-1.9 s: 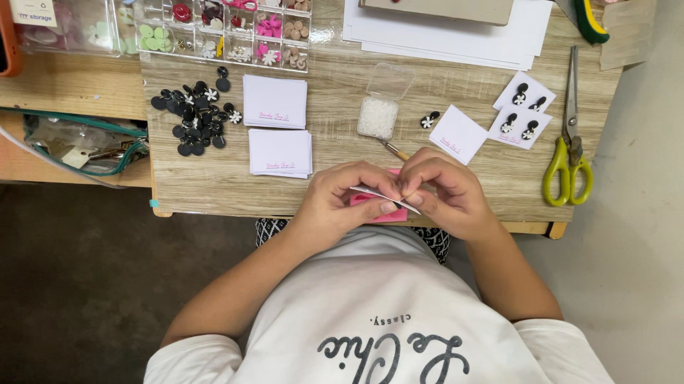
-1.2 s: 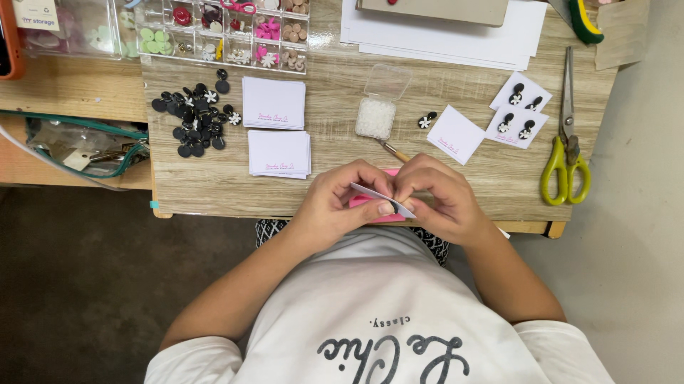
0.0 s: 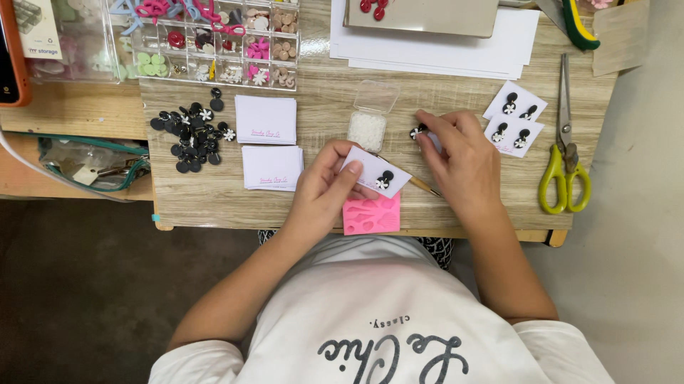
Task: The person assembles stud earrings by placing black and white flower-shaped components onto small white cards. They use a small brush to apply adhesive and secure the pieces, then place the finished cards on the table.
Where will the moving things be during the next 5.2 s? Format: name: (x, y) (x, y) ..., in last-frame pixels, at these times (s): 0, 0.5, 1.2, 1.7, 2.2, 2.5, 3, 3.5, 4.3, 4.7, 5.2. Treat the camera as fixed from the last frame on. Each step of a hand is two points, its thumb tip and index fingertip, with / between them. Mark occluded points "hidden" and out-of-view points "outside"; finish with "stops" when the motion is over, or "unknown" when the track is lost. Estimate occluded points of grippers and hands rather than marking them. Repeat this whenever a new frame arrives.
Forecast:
white earring display card: (376, 173) (385, 155) (392, 167) (386, 179) (350, 187) (349, 192) (344, 190) (336, 186) (347, 186) (360, 188) (367, 190)
black earring with white flower: (418, 131) (430, 148) (398, 174) (386, 180) (343, 188) (342, 192) (337, 190) (329, 186) (343, 187) (350, 188) (358, 190)
left hand: (355, 163)/(365, 155) (358, 156)/(369, 142) (377, 171)/(389, 149) (375, 186)/(391, 164) (351, 194)/(354, 180) (348, 198)/(346, 180) (342, 196)/(343, 181) (335, 192)/(338, 180) (348, 191)/(352, 180) (356, 193)/(360, 181) (361, 195)/(366, 181)
right hand: (422, 134)/(421, 116) (441, 147)/(433, 143) (404, 174)/(418, 155) (393, 173)/(405, 161) (385, 140)/(385, 133) (375, 134)/(376, 131) (369, 128)/(370, 125) (366, 129)/(374, 129) (362, 146)/(367, 146) (368, 150)/(374, 149) (371, 151)/(379, 150)

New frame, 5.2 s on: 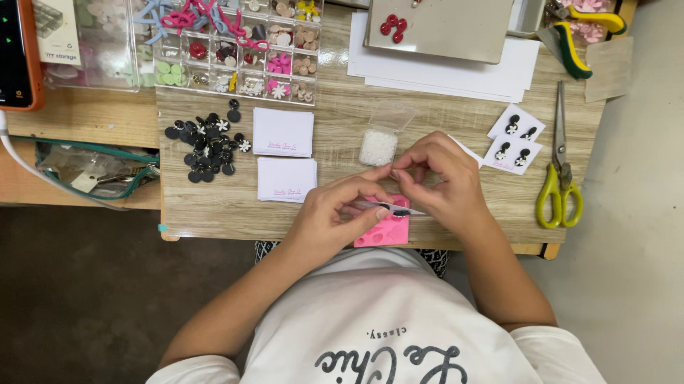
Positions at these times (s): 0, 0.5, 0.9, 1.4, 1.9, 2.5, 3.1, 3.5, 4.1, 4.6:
white earring display card: (390, 207) (388, 204) (385, 203) (386, 202) (388, 203) (387, 200) (407, 224) (411, 230) (426, 237) (454, 262)
left hand: (385, 212)/(389, 197) (380, 210)/(384, 198) (378, 209)/(382, 196) (379, 206)/(383, 194) (378, 208)/(381, 197) (381, 208)/(382, 194) (393, 224)/(392, 212) (395, 225)/(393, 213) (409, 230)/(408, 216) (445, 253)/(444, 238)
right hand: (393, 168)/(400, 168) (387, 160)/(393, 158) (386, 155)/(390, 153) (382, 155)/(387, 151) (386, 155)/(389, 152) (398, 162)/(399, 157) (405, 206)/(403, 202) (407, 211)/(405, 208) (421, 221)/(417, 218) (453, 250)/(453, 244)

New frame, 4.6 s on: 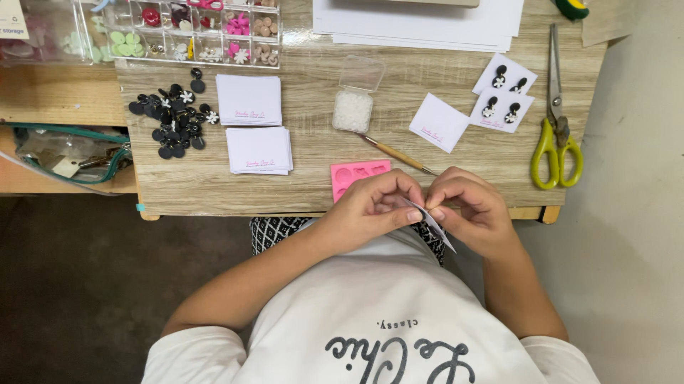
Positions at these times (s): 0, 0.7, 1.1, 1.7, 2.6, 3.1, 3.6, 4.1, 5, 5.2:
white earring display card: (431, 223) (448, 221) (470, 175) (493, 134) (500, 112) stops
black earring with white flower: hidden (439, 211) (455, 174) (484, 132) (493, 108) (491, 114) stops
left hand: (420, 214)/(420, 199) (444, 212)/(440, 199) (463, 173)/(453, 163) (475, 180)/(488, 155) (479, 167)/(494, 135) (456, 188)/(463, 173) (435, 193)/(442, 184) (419, 189)/(428, 180) (288, 184)/(292, 171) (251, 182)/(252, 168)
right hand: (430, 211)/(432, 206) (451, 209)/(450, 205) (494, 183)/(496, 160) (527, 134)/(538, 113) (518, 143)/(521, 126) (487, 177)/(487, 165) (470, 186)/(468, 177) (449, 188)/(445, 178) (332, 180)/(331, 175) (293, 171)/(292, 165)

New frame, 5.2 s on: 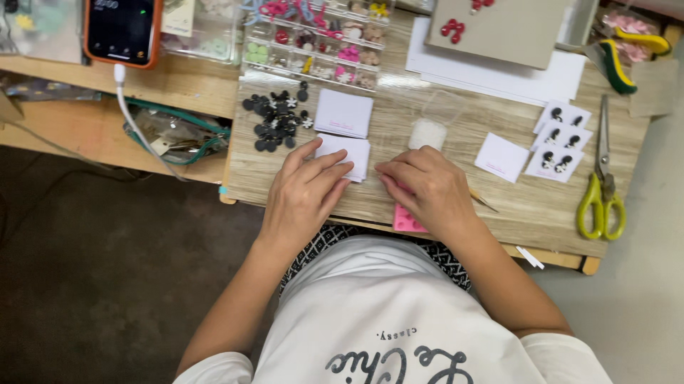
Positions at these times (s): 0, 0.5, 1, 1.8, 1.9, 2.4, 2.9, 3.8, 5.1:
white card with pink lettering: (501, 158) (501, 158) (501, 158) (501, 158) (501, 158) (497, 157) (491, 162) (492, 175) (423, 199)
left hand: (349, 177)/(353, 165) (287, 156)/(290, 142) (320, 172)/(317, 139) (326, 177)/(324, 136) (332, 178)/(329, 137) (454, 178)/(460, 151) (484, 183)/(488, 162) (497, 180)/(520, 149) (418, 206)/(422, 185)
right hand: (383, 175)/(382, 171) (331, 153)/(330, 143) (352, 176)/(352, 138) (350, 176)/(352, 140) (351, 175)/(355, 137) (485, 168)/(494, 146) (510, 177)/(527, 148) (508, 180)/(529, 170) (480, 207)/(491, 204)

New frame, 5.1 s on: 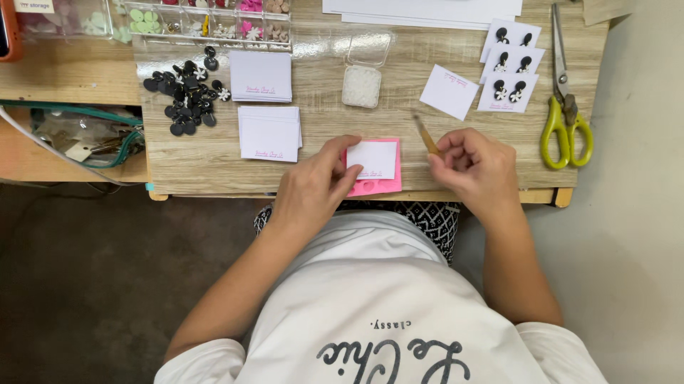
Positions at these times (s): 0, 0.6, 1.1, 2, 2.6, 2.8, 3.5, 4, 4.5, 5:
white card with pink lettering: (372, 160) (361, 155) (349, 153) (348, 155) (357, 156) (360, 155) (361, 156) (365, 159) (370, 161) (356, 161)
wooden-handled needle tool: (432, 146) (436, 146) (415, 148) (405, 161) (446, 151) (457, 144) (429, 159) (469, 156) (430, 115) (417, 111)
left hand: (357, 167)/(356, 143) (352, 178)/(349, 140) (348, 170)/(348, 142) (349, 171)/(349, 143) (350, 172)/(350, 144) (350, 171)/(351, 143) (351, 171)/(352, 142) (353, 173)/(354, 146) (364, 176)/(361, 141) (339, 170)/(334, 162)
right hand: (430, 157)/(441, 152) (405, 143)/(391, 139) (378, 148)/(372, 150) (370, 157)/(369, 154) (423, 151)/(403, 150) (419, 145)/(415, 148) (392, 154)/(391, 154) (442, 153)/(424, 153) (420, 130)/(441, 152) (417, 126)/(436, 140)

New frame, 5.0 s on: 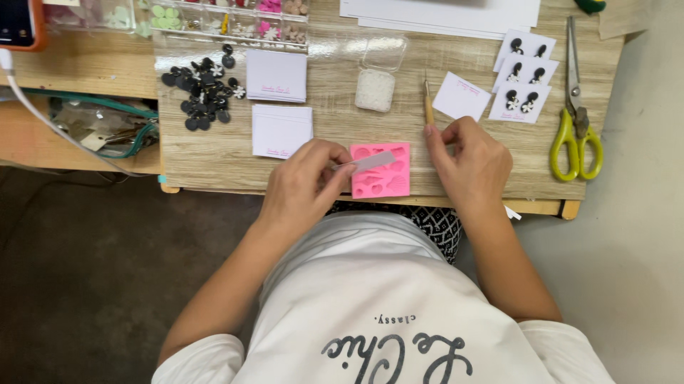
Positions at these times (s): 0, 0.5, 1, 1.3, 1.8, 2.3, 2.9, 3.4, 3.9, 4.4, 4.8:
white card with pink lettering: (370, 162) (321, 160) (214, 150) (172, 136) (158, 117) (175, 118) (172, 142) (142, 132) (136, 135) stops
wooden-handled needle tool: (430, 115) (402, 114) stops
black earring with white flower: (236, 87) (236, 87) (236, 87) (236, 87) (225, 90) (201, 133) (185, 146) (156, 138) stops
black earring with white flower: hidden hidden hidden hidden hidden hidden hidden (196, 111) (181, 113) (193, 117) (193, 124)
left hand: (351, 170)/(346, 162) (309, 160)/(305, 155) (197, 146)/(190, 142) (159, 138)/(153, 134) (138, 129)/(143, 115) (167, 133)/(170, 111) (160, 145)/(157, 131) (130, 134)/(126, 121) (123, 135)/(119, 123) stops
right hand: (430, 130)/(447, 144) (380, 122)/(392, 136) (259, 106)/(276, 106) (217, 88)/(211, 68) (213, 86)/(213, 79) (175, 125)/(178, 123) (195, 89)/(195, 82) (198, 102)/(198, 93) (187, 115)/(190, 109) (198, 122)/(200, 109) (198, 116)/(211, 109)

